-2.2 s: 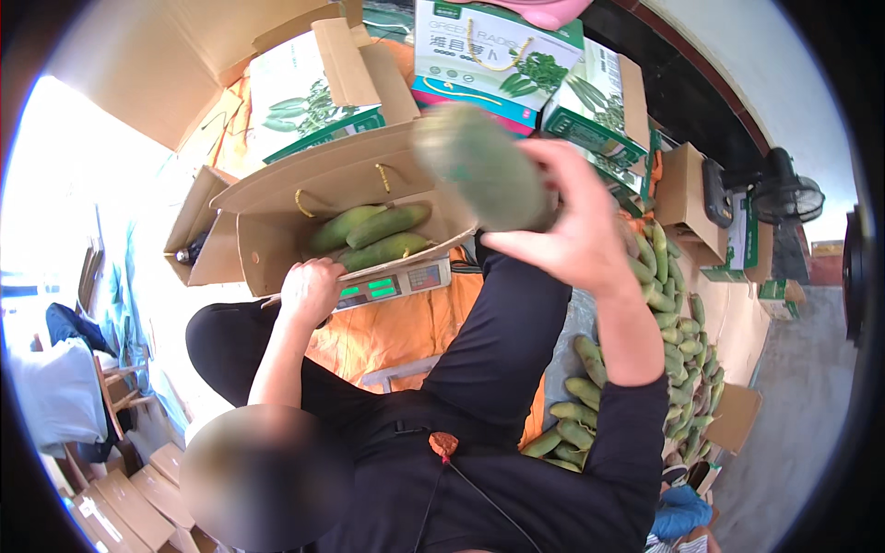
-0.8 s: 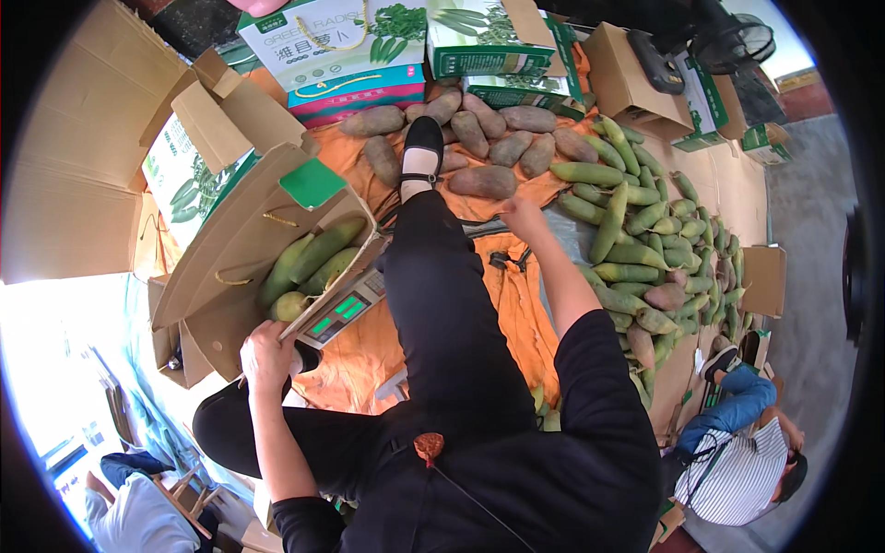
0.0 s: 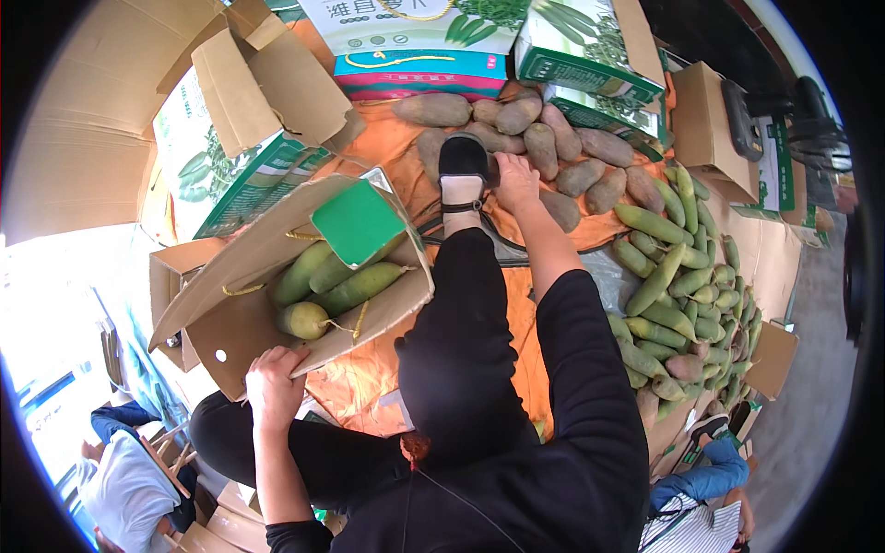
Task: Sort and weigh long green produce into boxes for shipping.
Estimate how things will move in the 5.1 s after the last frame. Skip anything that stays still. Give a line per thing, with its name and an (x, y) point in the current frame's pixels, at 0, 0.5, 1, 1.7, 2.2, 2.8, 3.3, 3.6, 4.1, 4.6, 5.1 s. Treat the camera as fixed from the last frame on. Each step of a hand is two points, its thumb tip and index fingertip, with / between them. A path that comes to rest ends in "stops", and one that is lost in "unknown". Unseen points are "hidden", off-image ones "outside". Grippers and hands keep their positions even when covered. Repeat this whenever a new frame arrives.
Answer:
open cardboard box with yellow rope handles: (297, 283) (299, 285) (300, 290) (300, 300) (310, 296) (305, 293) (298, 287) (300, 280) (287, 263) (285, 280) (286, 265)
brown oblong root vegetable: (431, 152) (431, 152) (431, 152) (431, 152) (432, 161) (450, 92) (604, 200) (594, 238) (588, 243) stops
left hand: (299, 369)/(305, 354) (302, 369)/(307, 356) (300, 368)/(304, 355) (299, 371)/(300, 358) (301, 370)/(305, 356) (299, 372)/(303, 356) (296, 371)/(302, 356) (300, 366)/(304, 350) (289, 354)/(285, 341) (293, 357)/(289, 347) (295, 357)/(289, 348)
right hand: (498, 186)/(499, 156) (501, 189)/(504, 157) (592, 173)/(608, 140) (505, 114)/(515, 95) (426, 162)/(442, 120) (443, 108)/(481, 63) (595, 218)/(625, 198) (588, 241)/(612, 226) (618, 369)/(627, 352) (626, 353)/(628, 339) (617, 354)/(616, 347)

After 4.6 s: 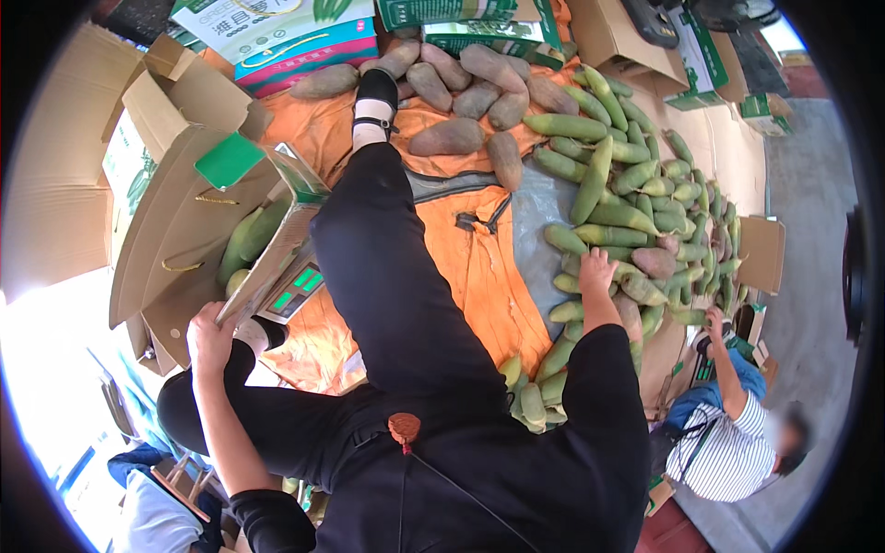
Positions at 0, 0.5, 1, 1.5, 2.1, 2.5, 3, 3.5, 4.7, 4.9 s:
open cardboard box with yellow rope handles: (214, 249) (213, 235) (218, 244) (204, 269) (205, 234) (213, 229) (206, 245) (211, 234) stops
long green radish: hidden hidden (556, 156) (217, 137) (251, 213) stops
left hand: (232, 318)/(228, 310) (234, 317)/(229, 311) (247, 309)/(240, 306) (245, 319)/(235, 302) (226, 335)/(205, 301) (226, 328)/(203, 292) (228, 344)/(200, 305) (229, 345)/(201, 306) unknown
right hand: (588, 266)/(587, 251) (578, 268)/(576, 263) (538, 185)/(557, 153) (161, 297)/(127, 207) (320, 160)/(324, 126) (505, 293)/(508, 284) (534, 310)/(538, 304) (560, 333)/(558, 324) (567, 356)/(567, 352) (563, 346)/(562, 338)

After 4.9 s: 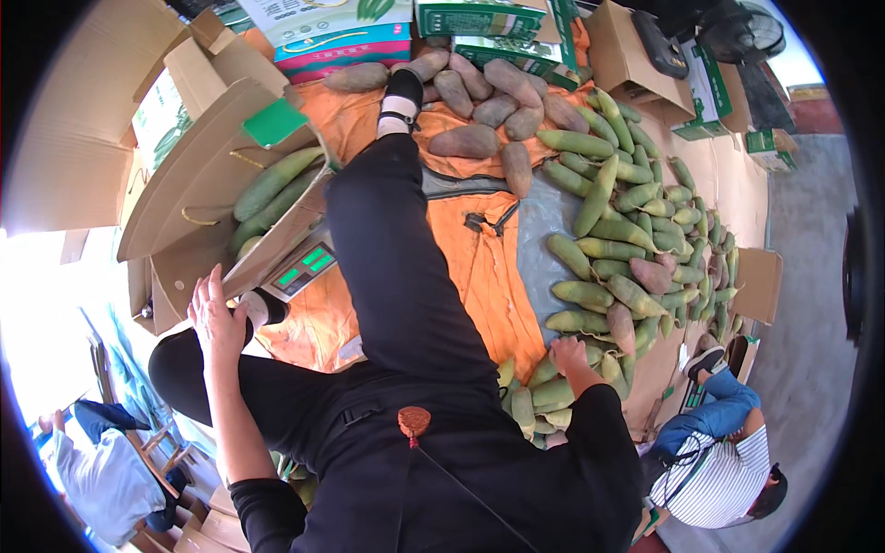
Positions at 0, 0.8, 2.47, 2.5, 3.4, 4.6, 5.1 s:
open cardboard box with yellow rope handles: (228, 194) (227, 216) (234, 213) (231, 216) (220, 209) (226, 206) (228, 210)
thick green radish: hidden (546, 164) (252, 230) stops
curved light green radish: (581, 294) (581, 294) (581, 294) (581, 294) (581, 294) (561, 294) (554, 252)
left hand: (236, 309)/(214, 266) (251, 302)/(221, 265) (250, 292)/(225, 257) (249, 294)/(223, 259) (235, 300)/(211, 267) (242, 300)/(218, 267) (250, 298)/(226, 268)
right hand: (557, 355)/(556, 347) (585, 185)/(605, 158) (488, 278)/(485, 274) (485, 279)/(480, 276) (527, 287)/(533, 281) (573, 306)/(589, 302) (567, 255)/(582, 247)

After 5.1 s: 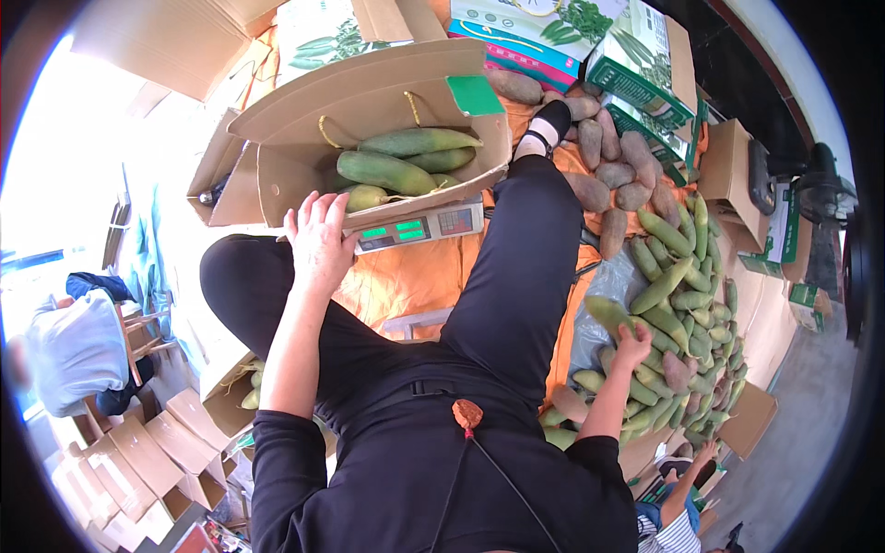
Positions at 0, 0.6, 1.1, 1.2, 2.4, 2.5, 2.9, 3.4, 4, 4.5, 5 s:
open cardboard box with yellow rope handles: (373, 141) (372, 142) (372, 152) (372, 152) (379, 146) (380, 146) (379, 146) (384, 146) (395, 119) (131, 193) (142, 312)
curved light green radish: (611, 318) (444, 134) (441, 151) stops
left hand: (351, 234)/(343, 195) (356, 235)/(349, 193) (285, 209)/(271, 156) (264, 195)/(245, 151) (274, 177)/(268, 171) (277, 176)/(275, 170) (275, 171)/(278, 171) (292, 171)/(290, 169) (285, 146)/(278, 145) (71, 249)/(87, 228) (104, 358)/(116, 356)
right hand: (623, 326)/(636, 325) (505, 135)/(522, 104) (537, 95)/(541, 80) (541, 97)/(543, 87) (508, 120)/(512, 109) (504, 120)/(509, 109) (503, 121)/(507, 107) (504, 102)/(495, 117) (578, 76)/(570, 86) outside (150, 259)/(168, 249)

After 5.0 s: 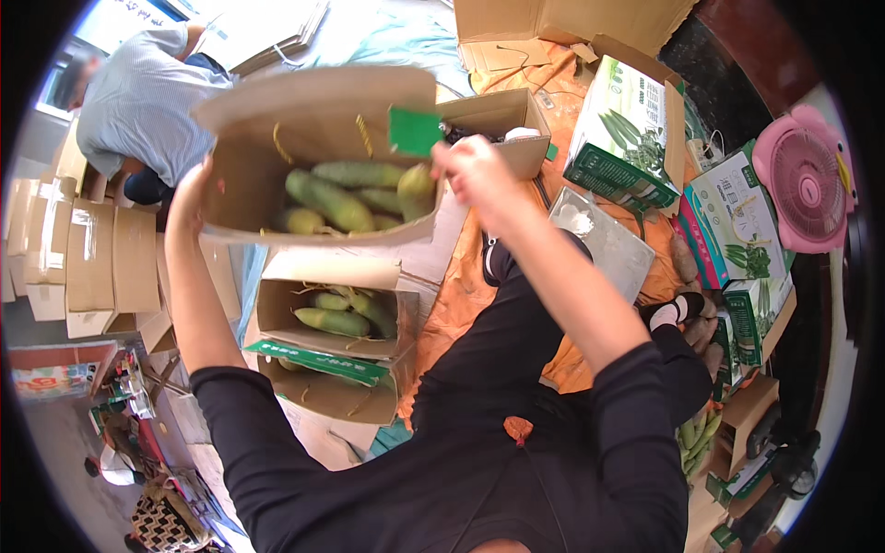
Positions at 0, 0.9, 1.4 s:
open cardboard box with yellow rope handles: (325, 163) (333, 248) (326, 253)
left hand: (211, 153)/(223, 165) (266, 228)/(246, 225) (248, 208)/(236, 196)
right hand: (434, 147)/(445, 154) (379, 238)/(392, 238) (390, 242)/(392, 241)

